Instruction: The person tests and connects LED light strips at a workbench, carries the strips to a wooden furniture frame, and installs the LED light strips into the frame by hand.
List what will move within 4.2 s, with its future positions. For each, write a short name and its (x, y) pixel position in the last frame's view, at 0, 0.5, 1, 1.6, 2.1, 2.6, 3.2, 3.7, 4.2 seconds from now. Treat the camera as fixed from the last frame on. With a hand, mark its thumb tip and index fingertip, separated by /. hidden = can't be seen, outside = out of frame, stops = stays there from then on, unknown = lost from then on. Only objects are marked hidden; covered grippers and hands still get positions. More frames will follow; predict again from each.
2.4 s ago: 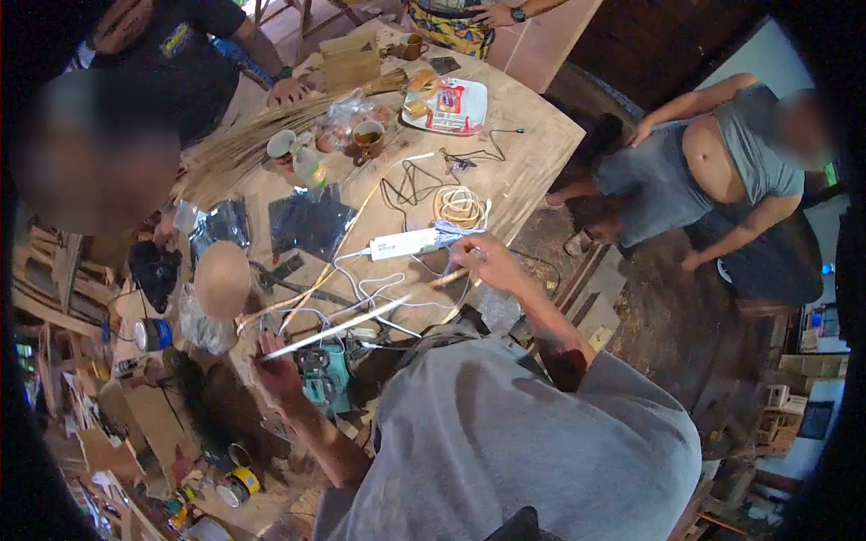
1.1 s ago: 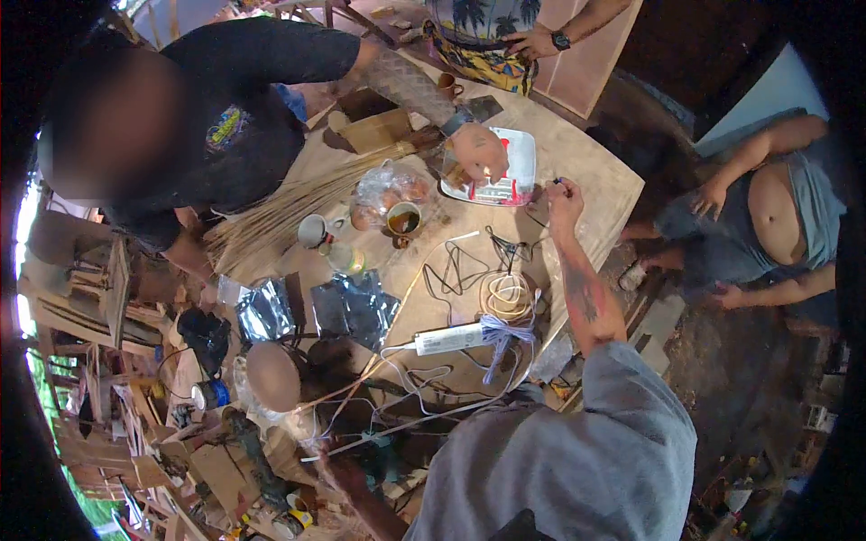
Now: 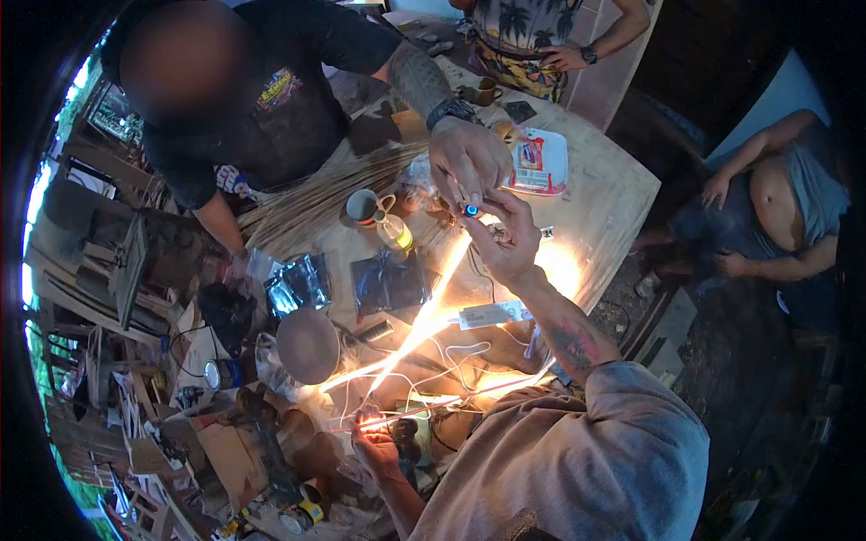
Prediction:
flexible LED light strip: (453, 399) (455, 398) (449, 398) (442, 418) (439, 413) stops
blue-lit touch switch on black cable: (471, 210) (487, 204) (299, 154) stops
left hand: (350, 417)/(359, 407) (350, 417)/(361, 409) (354, 420)/(361, 407) (354, 409)/(370, 390) (351, 421)/(367, 400) stops
right hand: (466, 219)/(491, 188) (480, 214)/(514, 180) (469, 233)/(486, 198) (430, 409)/(423, 394) (548, 306)/(552, 291) (584, 268)/(607, 278) (582, 270)/(608, 277) unknown

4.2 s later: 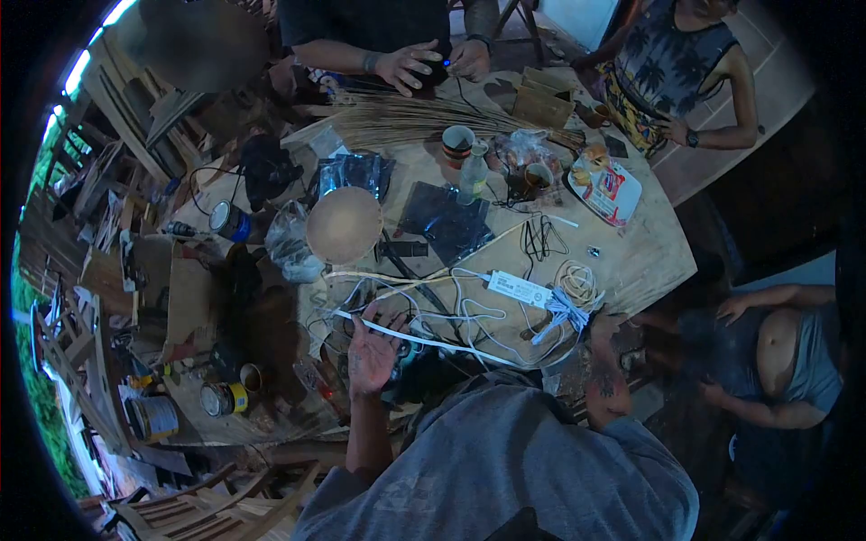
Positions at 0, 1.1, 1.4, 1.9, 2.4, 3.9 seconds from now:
flexible LED light strip: (440, 345) (452, 348) (456, 350) (463, 361) (466, 361) (445, 344)
left hand: (353, 316)/(378, 301) (353, 313)/(377, 299) (358, 316)/(378, 298) (391, 293)/(409, 280) (402, 288)/(421, 274) (353, 317)/(370, 299)

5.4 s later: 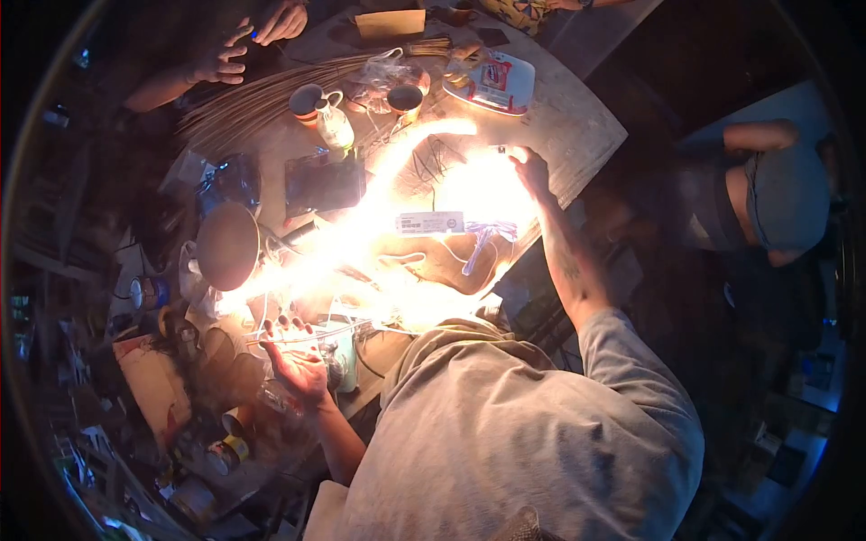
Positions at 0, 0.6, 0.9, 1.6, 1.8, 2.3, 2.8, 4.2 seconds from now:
flexible LED light strip: (379, 322) (373, 307) (380, 262) (371, 242) (358, 241) (368, 229) (418, 270) (465, 264)
small LED strip connector clip: (502, 149) (490, 158) (441, 180) (431, 177) (418, 178) (420, 163) (449, 174) (472, 175)
left hand: (262, 341)/(268, 316) (271, 308)/(282, 290) (397, 201)/(397, 194) (411, 182)/(417, 181) (401, 182)/(407, 180) (413, 173)/(413, 166) (437, 175)/(436, 170) (468, 179)/(471, 175)
right hand: (510, 153)/(514, 143) (484, 160)/(485, 163) (436, 190)/(437, 196) (429, 180)/(431, 174) (419, 180)/(419, 175) (430, 168)/(429, 161) (465, 169)/(455, 166) (481, 191)/(480, 182)

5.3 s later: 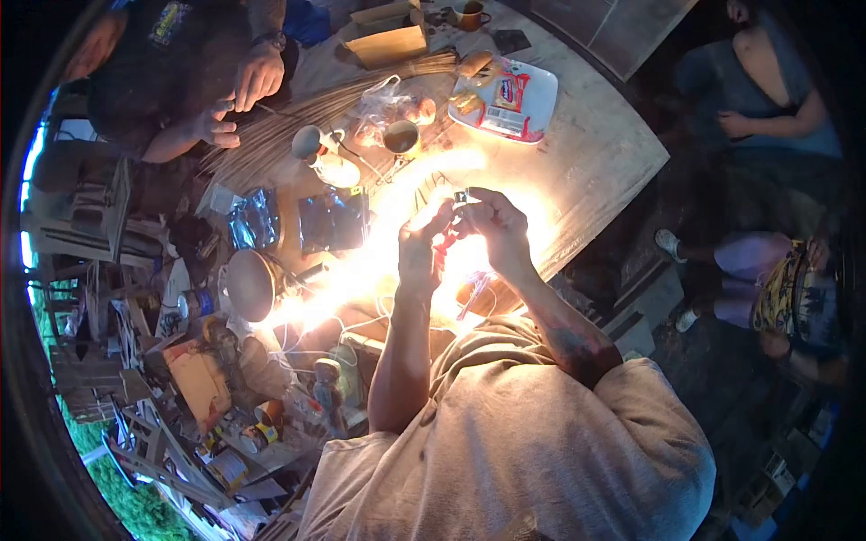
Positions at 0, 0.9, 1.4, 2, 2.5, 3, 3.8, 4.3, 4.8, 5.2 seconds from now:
flexible LED light strip: (444, 281) (444, 286) (438, 293) (392, 291) (367, 356) (340, 384) (340, 320) (356, 280) (376, 255) (372, 242)
small LED strip connector clip: (460, 196) (463, 200) (466, 205) (485, 190) (503, 169) stops
left hand: (445, 204)/(452, 200) (449, 207)/(455, 204) (439, 210)/(455, 200) (354, 240)/(361, 231) (261, 370)/(271, 348) (205, 435)/(205, 425) (170, 368)/(170, 359) (206, 336)/(210, 322) (404, 298)/(396, 286) (384, 325)/(379, 316)
right hand: (470, 205)/(468, 188) (473, 208)/(472, 186) (466, 212)/(459, 200) (491, 198)/(489, 196) (502, 170)/(512, 161) (456, 299)/(449, 277) (486, 267)/(486, 266) (521, 239)/(522, 234) (465, 231)/(457, 208) (446, 305)/(442, 296)

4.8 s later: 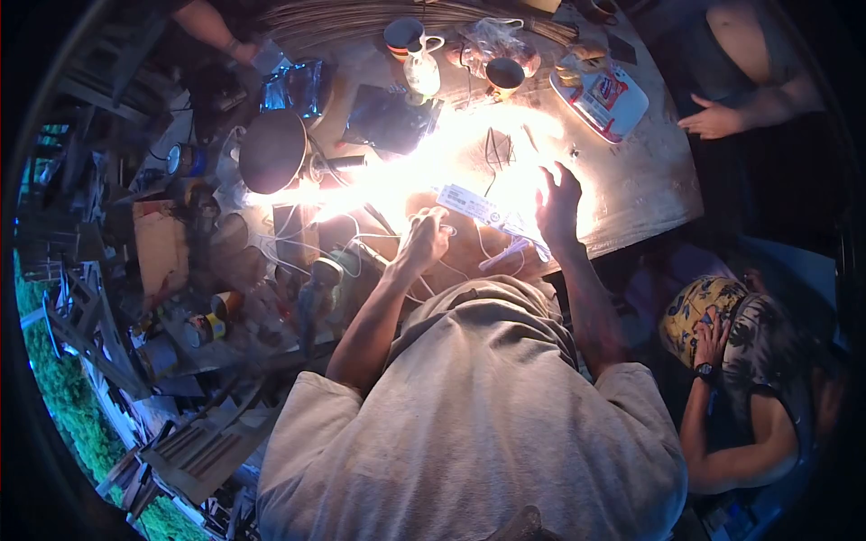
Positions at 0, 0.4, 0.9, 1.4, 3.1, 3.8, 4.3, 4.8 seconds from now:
flexible LED light strip: (440, 169) (446, 155) (444, 163) (448, 210) (374, 136) hidden hidden hidden
left hand: (447, 223)/(442, 208) (425, 243)/(419, 231) (457, 246)/(454, 237) (415, 185)/(430, 180) (179, 231)/(181, 202) unknown
right hand: (538, 186)/(545, 163) (499, 245)/(497, 235) (543, 187)/(560, 172) (510, 256)/(510, 254) (577, 173)/(570, 161) unknown

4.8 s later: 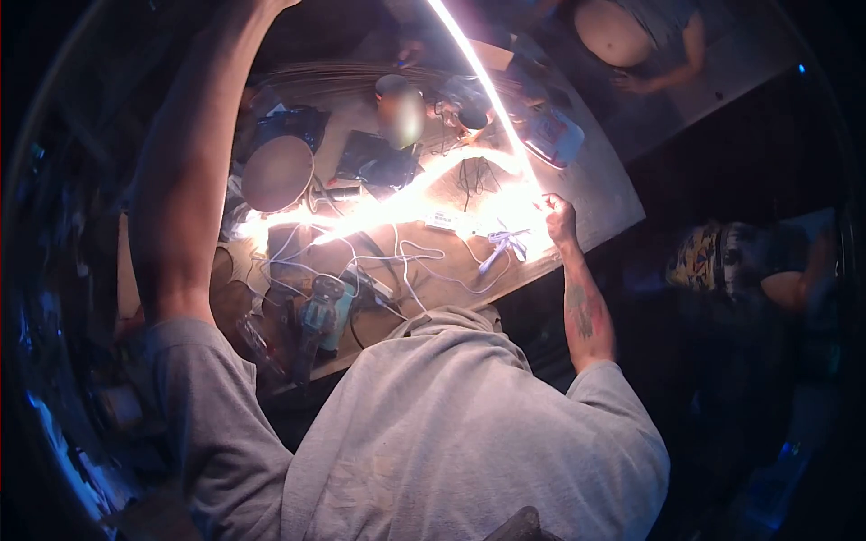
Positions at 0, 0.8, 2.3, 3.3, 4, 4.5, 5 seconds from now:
flexible LED light strip: hidden (458, 62) (437, 34) (466, 18) (483, 53) (492, 76) (492, 76)

